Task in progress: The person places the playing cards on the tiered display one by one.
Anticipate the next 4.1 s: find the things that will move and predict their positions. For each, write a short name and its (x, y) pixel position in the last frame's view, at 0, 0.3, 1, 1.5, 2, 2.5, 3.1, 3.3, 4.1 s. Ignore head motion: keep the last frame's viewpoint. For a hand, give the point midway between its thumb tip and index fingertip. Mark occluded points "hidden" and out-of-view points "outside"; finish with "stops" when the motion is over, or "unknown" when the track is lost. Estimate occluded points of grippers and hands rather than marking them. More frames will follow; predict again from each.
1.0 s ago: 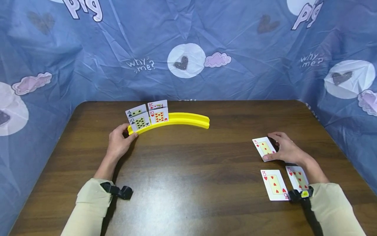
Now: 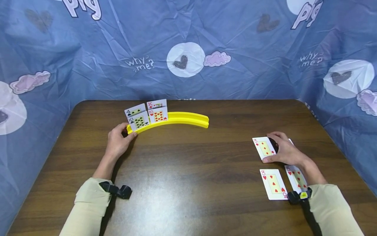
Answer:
three of diamonds card: (265, 148) (265, 148) (265, 150) (263, 145) (259, 136) (251, 129) (240, 118) (237, 114) (215, 102)
right hand: (258, 145) (258, 146) (261, 140) (262, 136) (261, 131) (253, 125) (242, 114) (239, 111) (219, 100)

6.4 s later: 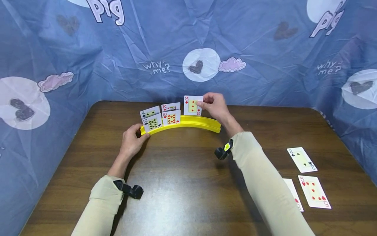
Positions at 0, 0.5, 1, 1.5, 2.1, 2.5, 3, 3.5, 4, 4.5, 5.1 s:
right hand: (196, 104) (195, 106) (194, 108) (195, 111) (203, 110) (209, 109) (223, 108) (243, 111) (260, 116) (280, 124) (295, 137)

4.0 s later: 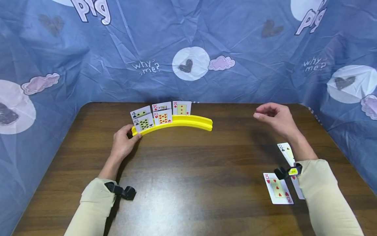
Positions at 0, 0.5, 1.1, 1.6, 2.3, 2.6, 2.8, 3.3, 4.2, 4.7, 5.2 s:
right hand: (250, 114) (270, 120) (284, 133) (282, 142) (281, 151) (282, 151) (283, 150) (282, 151) (279, 151) stops

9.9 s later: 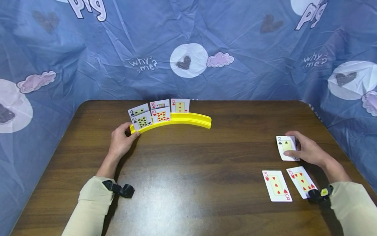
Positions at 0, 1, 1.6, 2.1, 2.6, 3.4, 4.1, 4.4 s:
two of clubs card: (287, 148) (286, 136) (281, 126) (270, 119) (257, 114) (227, 107) (203, 108) (193, 108)
right hand: (278, 143) (284, 136) (278, 127) (269, 120) (257, 115) (228, 109) (204, 108) (196, 109)

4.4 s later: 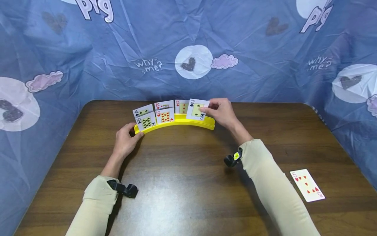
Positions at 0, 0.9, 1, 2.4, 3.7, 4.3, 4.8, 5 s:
two of clubs card: (197, 109) (187, 112) (186, 112) (185, 114) stops
right hand: (200, 110) (190, 112) (189, 113) (187, 113) (191, 112) (202, 105) (218, 102) (226, 103)

